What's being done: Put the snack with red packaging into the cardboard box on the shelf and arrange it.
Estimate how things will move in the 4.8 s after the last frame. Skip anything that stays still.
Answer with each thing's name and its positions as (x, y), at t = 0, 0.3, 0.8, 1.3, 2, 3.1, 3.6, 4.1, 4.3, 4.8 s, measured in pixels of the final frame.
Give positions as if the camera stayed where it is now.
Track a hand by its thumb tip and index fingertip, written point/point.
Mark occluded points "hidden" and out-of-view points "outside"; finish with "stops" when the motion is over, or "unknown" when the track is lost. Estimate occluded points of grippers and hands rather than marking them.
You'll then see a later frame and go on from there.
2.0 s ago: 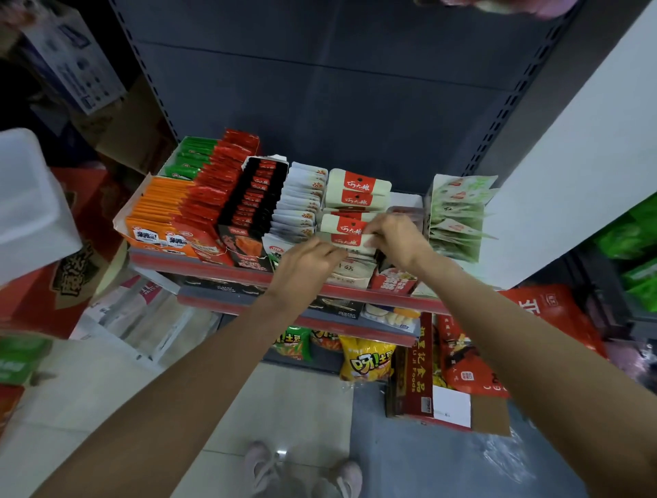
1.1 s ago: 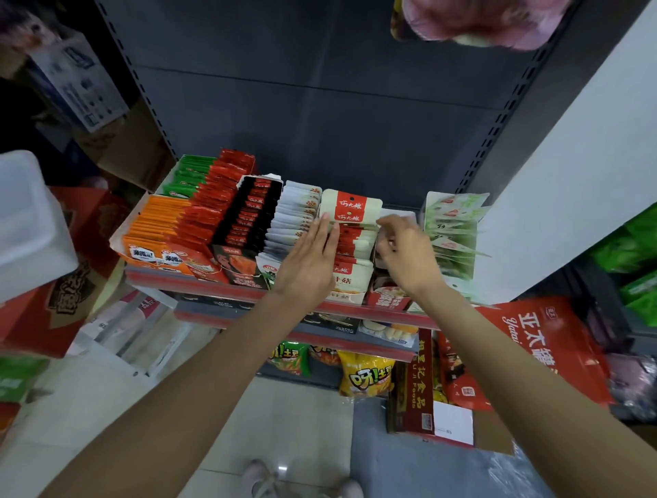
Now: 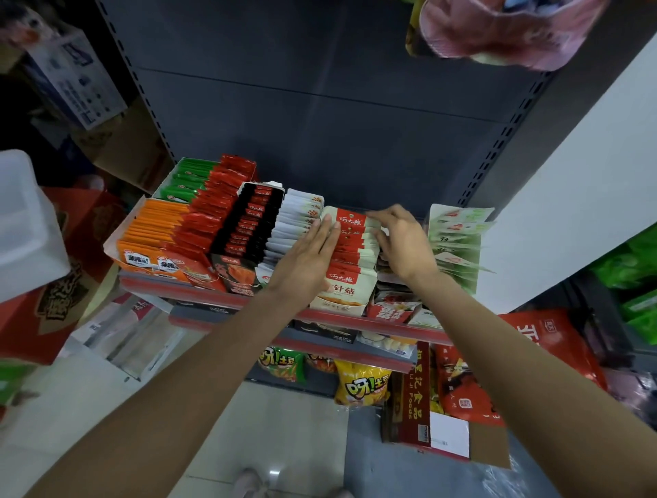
white and pink snack packets: (394, 287) (394, 287) (394, 287) (394, 287) (394, 287) (394, 287) (394, 287) (394, 287) (394, 287) (378, 273)
left hand: (329, 282)/(334, 215) (331, 281)/(332, 214) (331, 282)/(334, 208) (330, 285)/(335, 210) (348, 293)/(352, 213) (342, 279)/(339, 216) (325, 269)/(369, 230) (324, 278)/(336, 208) (334, 266)/(323, 210) (355, 258)/(382, 241)
right hand: (377, 226)/(368, 207) (376, 226)/(368, 232) (374, 227)/(366, 232) (360, 220)/(358, 223) (341, 274)/(366, 217) (356, 326)/(343, 300) (353, 334)/(337, 301) (368, 288)/(368, 247) (357, 285)/(365, 244) (410, 279)/(406, 252)

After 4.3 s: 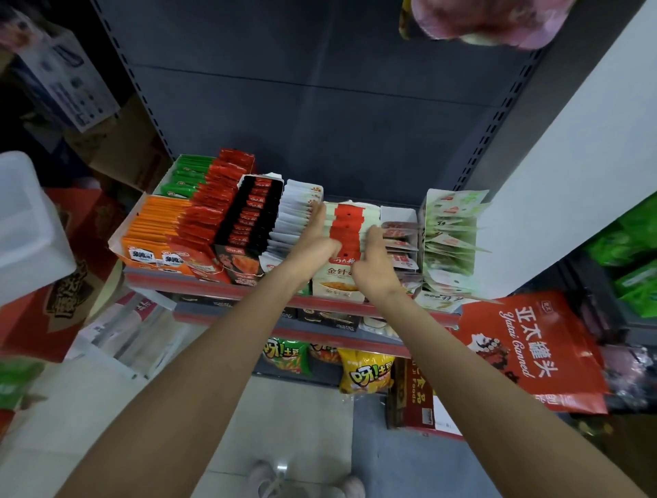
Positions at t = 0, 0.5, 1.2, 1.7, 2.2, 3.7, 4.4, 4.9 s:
white and pink snack packets: (401, 249) (385, 248) (408, 258) (411, 252) (402, 240) (411, 247) (404, 233) (399, 234)
left hand: (335, 252)/(322, 199) (355, 243)/(380, 226) (388, 258)/(400, 255) (386, 246)/(406, 212) (400, 237)/(408, 218) (405, 256)/(410, 227) (392, 212)/(414, 185) (393, 211)/(399, 194)
right hand: (358, 269)/(364, 230) (409, 261)/(404, 235) (399, 318)/(395, 273) (399, 323)/(393, 282) (415, 270)/(411, 260) (426, 268)/(420, 265) (420, 254)/(410, 227) (416, 247)/(406, 213)

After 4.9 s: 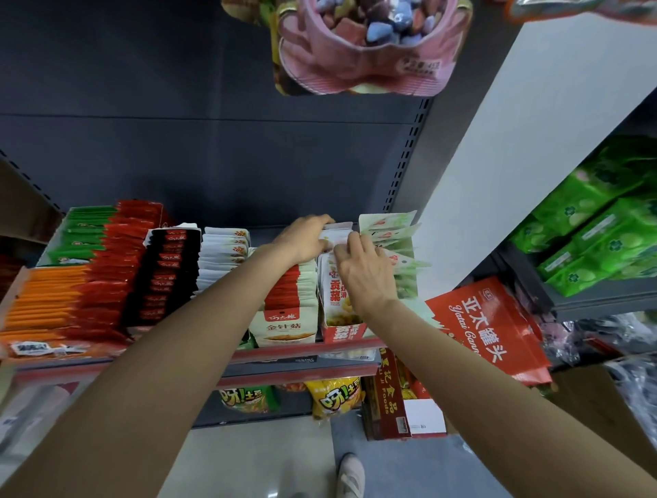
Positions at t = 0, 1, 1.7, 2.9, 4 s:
white and pink snack packets: (336, 275) (343, 278) (340, 273) (340, 257) (340, 257)
green and white panda snack packets: (395, 262) (395, 262) (395, 262) (396, 271) (383, 279)
left hand: (328, 243)/(332, 222) (337, 276)/(335, 220) (328, 275)/(334, 233) (387, 272)/(393, 236) (408, 326)/(415, 280)
right hand: (357, 280)/(341, 246) (352, 326)/(338, 316) (333, 316)/(333, 307) (420, 293)/(428, 251) (406, 259)/(398, 238)

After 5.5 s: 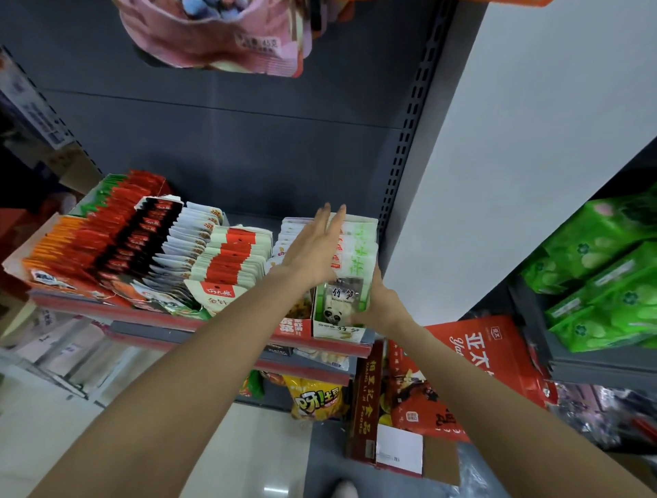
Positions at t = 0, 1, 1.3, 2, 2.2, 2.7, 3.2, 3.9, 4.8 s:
white and pink snack packets: (289, 241) (289, 241) (289, 241) (289, 241) (289, 241) (289, 241) (293, 270) (288, 248) (288, 248)
left hand: (333, 274)/(340, 202) (342, 295)/(347, 214) (322, 289)/(357, 236) (343, 292)/(362, 218) (354, 281)/(329, 206) (316, 280)/(323, 213) (285, 245)/(300, 236) (337, 261)/(345, 204) (338, 271)/(348, 198)
right hand: (343, 315)/(369, 255) (344, 297)/(376, 239) (345, 305)/(376, 249) (350, 300)/(382, 253) (348, 289)/(372, 231) (350, 279)/(351, 218) (353, 276)/(343, 218) (342, 273)/(362, 211) (360, 278)/(372, 269)

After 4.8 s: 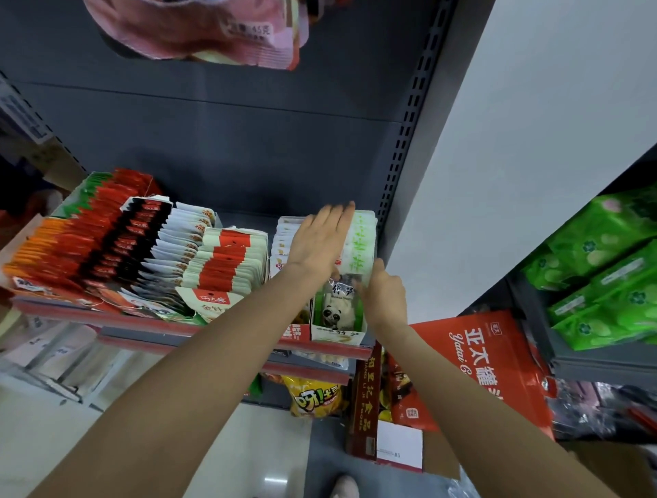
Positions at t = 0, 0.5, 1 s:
right hand: (360, 280)/(373, 270) (343, 285)/(371, 240) (352, 279)/(374, 211)

